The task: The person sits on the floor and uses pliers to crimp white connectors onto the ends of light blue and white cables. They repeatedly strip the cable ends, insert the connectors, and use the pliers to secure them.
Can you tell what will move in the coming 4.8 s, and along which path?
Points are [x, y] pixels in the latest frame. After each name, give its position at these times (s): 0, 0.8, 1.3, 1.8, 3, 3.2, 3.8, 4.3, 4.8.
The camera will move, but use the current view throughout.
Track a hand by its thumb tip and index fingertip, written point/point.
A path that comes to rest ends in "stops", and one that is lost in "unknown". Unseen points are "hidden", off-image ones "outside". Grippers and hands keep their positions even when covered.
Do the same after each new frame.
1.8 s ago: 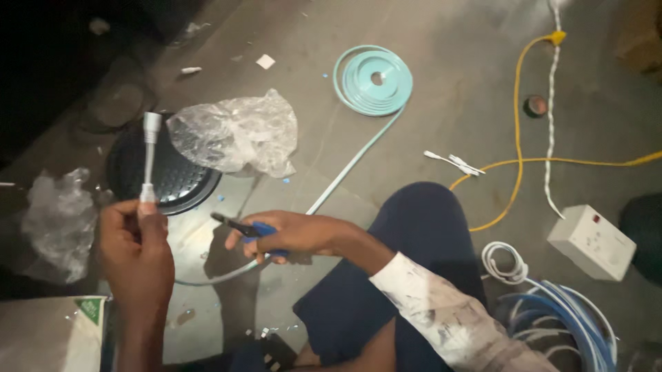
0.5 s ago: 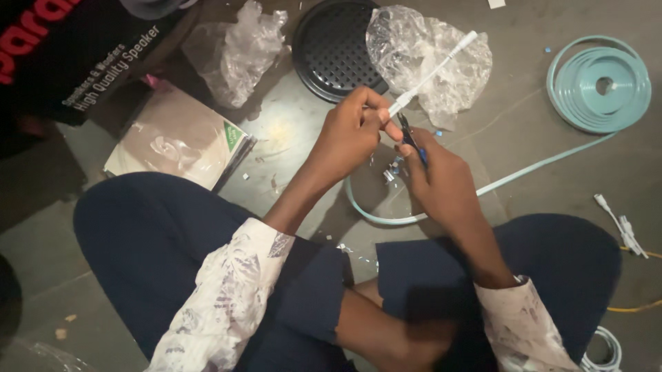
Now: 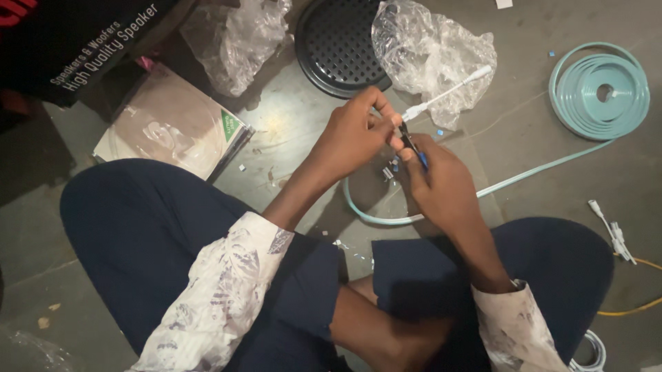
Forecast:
coiled light blue strip cable: [391, 221] [387, 205] [387, 209] [387, 205] [390, 203] [391, 203] [385, 197] stops
short white connector lead: [448, 91] [453, 100] [452, 96] [458, 105] [410, 97] [414, 91] [409, 93] [425, 99] [443, 102]
left hand: [397, 118]/[387, 118] [395, 119]/[397, 122] [396, 120]/[396, 126] [398, 123]/[397, 126] [402, 120]/[401, 127] [399, 119]/[397, 128] [391, 115]/[389, 121] [394, 121]/[390, 128] [395, 129]/[391, 131]
right hand: [407, 152]/[409, 138] [407, 155]/[413, 126] [408, 155]/[413, 119] [409, 153]/[407, 126] [407, 145]/[410, 146] [407, 147]/[408, 140] [397, 155]/[401, 137] [399, 159]/[397, 140] [400, 158]/[403, 142]

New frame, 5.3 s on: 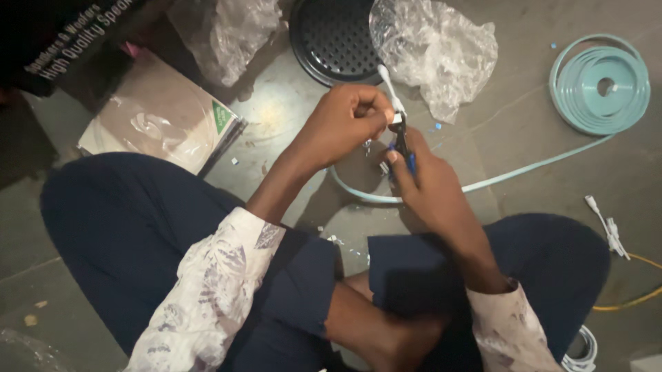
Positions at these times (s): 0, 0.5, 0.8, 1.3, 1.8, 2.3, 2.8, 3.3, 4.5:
blue-handled cutting pliers: [401, 145] [407, 139] [403, 140] [490, 98] [437, 123] [429, 121] [425, 121] [423, 131] [424, 145]
coiled light blue strip cable: [379, 198] [381, 200] [388, 209] [393, 184] [393, 180] [395, 180] [393, 178] [387, 185] [389, 196]
short white connector lead: [390, 88] [463, 106] [507, 117] [583, 136] [544, 167] stops
left hand: [388, 116]/[388, 124] [390, 118]/[389, 126] [398, 105]/[402, 114] [368, 82]/[375, 81] [388, 94]/[391, 109] [392, 102]/[394, 117] [388, 106]/[385, 115] [383, 110]/[383, 122] [398, 110]/[405, 115]
right hand: [393, 155]/[398, 132] [394, 148]/[403, 149] [391, 142]/[380, 144] [471, 104]/[483, 79] [444, 146]/[445, 75] [439, 145]/[439, 86] [432, 152]/[420, 96] [418, 154]/[408, 113] [405, 151]/[407, 151]

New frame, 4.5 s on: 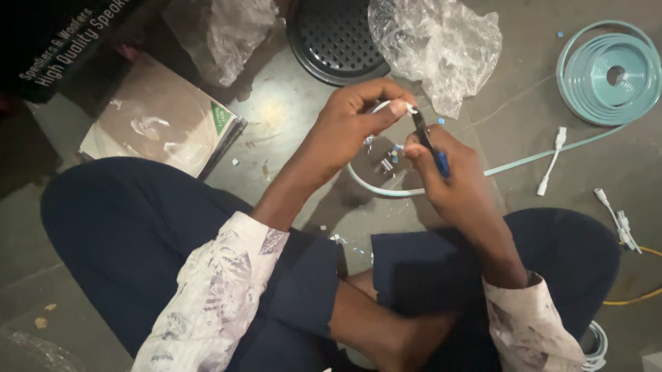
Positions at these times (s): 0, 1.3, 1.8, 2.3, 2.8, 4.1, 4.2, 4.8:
blue-handled cutting pliers: [427, 141] [434, 119] [424, 138] [413, 149] [403, 153] [403, 155] [403, 155] [412, 153]
coiled light blue strip cable: [393, 193] [403, 183] [398, 185] [394, 175] [375, 165] stops
left hand: [401, 105]/[408, 110] [391, 113]/[388, 126] [395, 121]/[391, 126] [393, 122]/[398, 117] [393, 121]/[394, 113] [385, 125]/[390, 119] [385, 125]/[391, 119] [393, 119]/[397, 115]
right hand: [409, 147]/[411, 147] [442, 153]/[423, 99] [425, 156]/[411, 121] [409, 160]/[406, 129] [403, 165]/[386, 158] [403, 166]/[403, 153] [402, 167]/[403, 154] [403, 155]/[411, 153]

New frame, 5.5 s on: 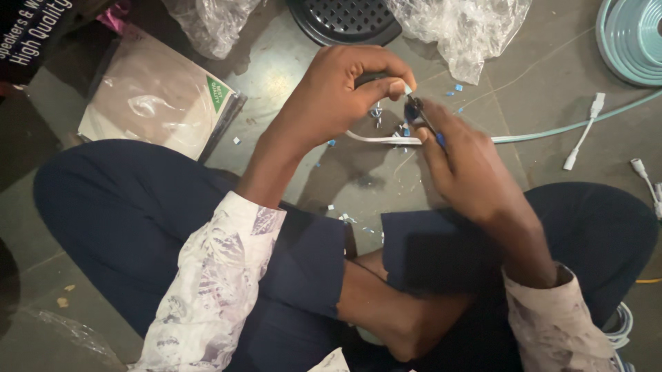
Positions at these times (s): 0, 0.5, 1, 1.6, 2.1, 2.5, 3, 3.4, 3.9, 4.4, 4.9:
blue-handled cutting pliers: [422, 118] [422, 124] [435, 116] [480, 99] [485, 85] [453, 100] [444, 108] [440, 113] [429, 119] [440, 120] [449, 124]
coiled light blue strip cable: [388, 139] [386, 135] [402, 155] [428, 130] [423, 145] [416, 147] [408, 124] [406, 114] [405, 118] [405, 129] [417, 146]
left hand: [405, 88]/[409, 84] [400, 93]/[406, 81] [405, 82]/[406, 75] [446, 99]/[400, 99] [411, 62]/[403, 67] [404, 69]/[424, 34] [404, 65]/[410, 61] [393, 79]/[409, 68] [396, 86]/[405, 81] [410, 89]/[404, 81] [428, 107]/[403, 92]
right hand: [420, 134]/[420, 102] [409, 135]/[421, 120] [420, 120]/[432, 113] [465, 89]/[462, 97] [467, 88]/[461, 77] [446, 110]/[442, 82] [439, 121]/[432, 99] [438, 128]/[439, 106] [427, 134]/[431, 119] [424, 130]/[428, 127] [433, 129]/[435, 120]

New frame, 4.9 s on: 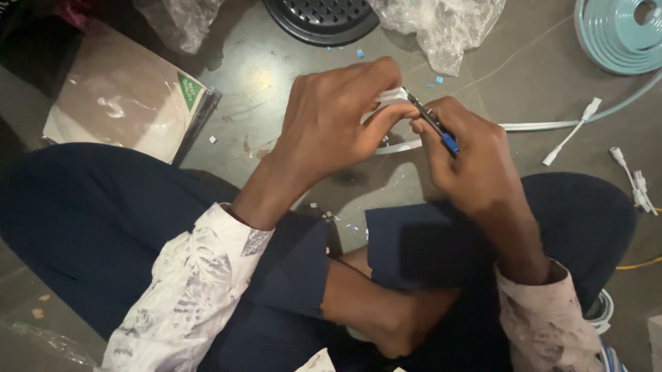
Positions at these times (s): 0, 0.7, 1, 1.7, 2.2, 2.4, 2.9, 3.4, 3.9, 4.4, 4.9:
blue-handled cutting pliers: [433, 123] [435, 120] [438, 111] [467, 76] [429, 102] [427, 107] [406, 123] [407, 126] [410, 123] [435, 122] [437, 126]
coiled light blue strip cable: [401, 147] [400, 157] [397, 165] [408, 162] [402, 139] [400, 138] [383, 129] [383, 133] [378, 146] [386, 149] [393, 164]
left hand: [411, 107]/[386, 91] [425, 102]/[391, 90] [428, 98]/[388, 98] [392, 82]/[388, 73] [383, 86]/[394, 63] [384, 87]/[394, 68] [368, 100]/[376, 101] [375, 99]/[376, 99] [382, 93]/[381, 87] [414, 101]/[393, 81] [420, 105]/[392, 91]
right hand: [418, 128]/[420, 118] [424, 123]/[419, 116] [425, 113]/[422, 111] [446, 79]/[438, 77] [423, 117]/[417, 88] [423, 123]/[421, 92] [408, 139]/[408, 121] [400, 137]/[408, 130] [402, 130]/[406, 122] [413, 119]/[412, 138] [414, 127]/[414, 139]

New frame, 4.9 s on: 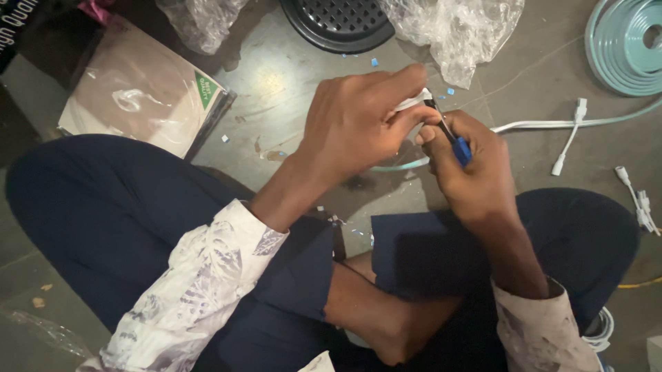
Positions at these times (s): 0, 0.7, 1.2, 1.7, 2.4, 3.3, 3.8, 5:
blue-handled cutting pliers: [448, 131] [444, 109] [565, 76] [484, 89] [451, 99] [456, 95] [456, 96] [470, 95]
coiled light blue strip cable: [403, 166] [394, 183] [425, 178] [424, 160] [413, 180] [413, 177] [417, 179] [409, 203]
left hand: [434, 110]/[407, 95] [438, 84]/[405, 76] [451, 119]/[412, 100] [419, 102]/[412, 92] [416, 98]/[410, 96] [414, 103]/[417, 107] [421, 116]/[418, 110] [424, 97]/[421, 97]
right hand: [426, 132]/[424, 143] [422, 105]/[417, 126] [554, 59]/[544, 65] [457, 93]/[442, 90] [432, 96]/[438, 97] [432, 94]/[435, 104] [436, 97]/[440, 99] [447, 101]/[438, 100]

